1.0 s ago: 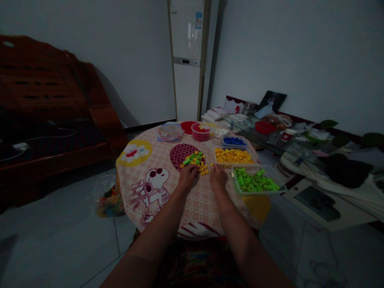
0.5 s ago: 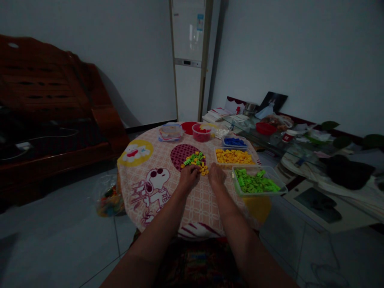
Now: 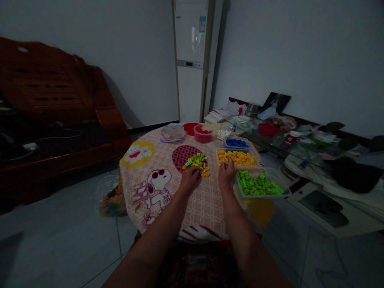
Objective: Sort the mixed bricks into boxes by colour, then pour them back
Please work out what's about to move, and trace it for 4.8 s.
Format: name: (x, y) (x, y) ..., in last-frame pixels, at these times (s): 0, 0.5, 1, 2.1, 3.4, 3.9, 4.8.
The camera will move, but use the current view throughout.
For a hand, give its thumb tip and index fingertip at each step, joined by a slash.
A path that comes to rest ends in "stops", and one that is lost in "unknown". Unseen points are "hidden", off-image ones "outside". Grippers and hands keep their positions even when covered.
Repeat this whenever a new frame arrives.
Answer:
right hand: (223, 164)/(222, 158) (205, 174)/(205, 173) (206, 175)/(206, 174) (220, 163)/(220, 157) (217, 166)/(217, 162) (216, 168)/(213, 165) (205, 166)/(204, 165)

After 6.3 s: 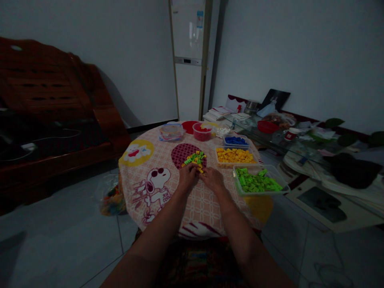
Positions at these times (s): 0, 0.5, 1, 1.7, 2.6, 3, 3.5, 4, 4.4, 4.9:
yellow brick: hidden hidden hidden hidden hidden hidden hidden (205, 172) (205, 172) (221, 162)
left hand: (194, 169)/(198, 167) (195, 170)/(199, 168) (195, 170)/(199, 168) (195, 170)/(199, 168) (198, 169)/(198, 161) (188, 165)/(189, 159) (192, 169)/(193, 163) (197, 169)/(201, 167) (198, 170)/(199, 165) (196, 169)/(197, 165)
right hand: (200, 175)/(202, 173) (210, 167)/(210, 167) (210, 168)/(208, 168) (202, 173)/(203, 172) (215, 168)/(212, 162) (213, 169)/(210, 165) (213, 169)/(210, 167) (210, 172)/(206, 170) (207, 175)/(205, 171) (219, 165)/(217, 160)

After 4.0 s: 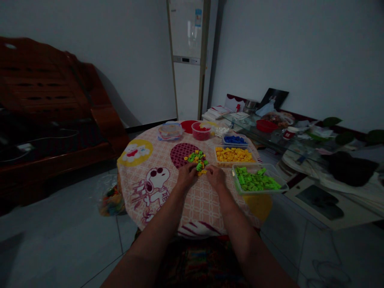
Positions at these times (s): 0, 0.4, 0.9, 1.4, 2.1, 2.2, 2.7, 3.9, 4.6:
yellow brick: (205, 171) (204, 171) (220, 162) hidden hidden hidden hidden hidden hidden
left hand: (196, 169)/(200, 166) (197, 169)/(198, 165) (196, 169)/(196, 164) (192, 167)/(194, 163) stops
right hand: (209, 171)/(205, 169) (207, 174)/(205, 171) (218, 164)/(217, 159) (198, 175)/(200, 174) (209, 166)/(209, 162) (216, 162)/(217, 157) (209, 168)/(207, 163) (203, 169)/(203, 168) (222, 162)/(222, 159)

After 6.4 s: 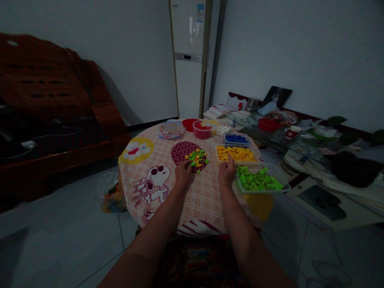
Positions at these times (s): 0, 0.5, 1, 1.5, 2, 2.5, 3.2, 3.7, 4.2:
right hand: (225, 163)/(227, 155) (224, 163)/(222, 160) (218, 162)/(216, 156) (201, 167)/(199, 166) (207, 165)/(207, 164) (217, 162)/(215, 156) (198, 164)/(198, 163) (203, 163)/(202, 163) (222, 160)/(220, 154)

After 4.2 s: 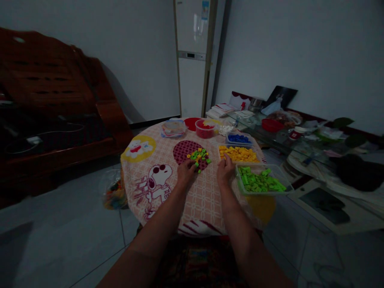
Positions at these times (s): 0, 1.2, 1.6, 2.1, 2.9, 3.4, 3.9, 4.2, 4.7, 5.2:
yellow brick: (188, 156) (199, 162) hidden hidden hidden hidden hidden hidden hidden hidden
left hand: (196, 166)/(197, 163) (198, 164)/(198, 157) (202, 166)/(201, 158) (197, 166)/(198, 161) (189, 163)/(190, 160) stops
right hand: (224, 160)/(223, 154) (206, 166)/(204, 162) (204, 169)/(199, 166) (222, 159)/(222, 154) (200, 163)/(198, 164) (196, 164)/(195, 163) (201, 163)/(199, 164) (197, 166)/(196, 165) (214, 159)/(211, 157) (205, 157)/(202, 153)

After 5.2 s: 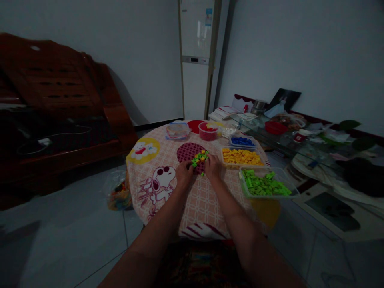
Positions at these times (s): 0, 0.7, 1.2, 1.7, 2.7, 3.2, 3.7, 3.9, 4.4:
pile of green and yellow bricks: (200, 158) (196, 163) (202, 167) stops
right hand: (208, 159)/(205, 155) (198, 161)/(199, 162) (212, 166)/(207, 164) (210, 164)/(208, 164) (204, 175)/(204, 174) (210, 172)/(209, 173) (229, 163)/(230, 157) (217, 169)/(214, 166) (206, 172)/(205, 173)

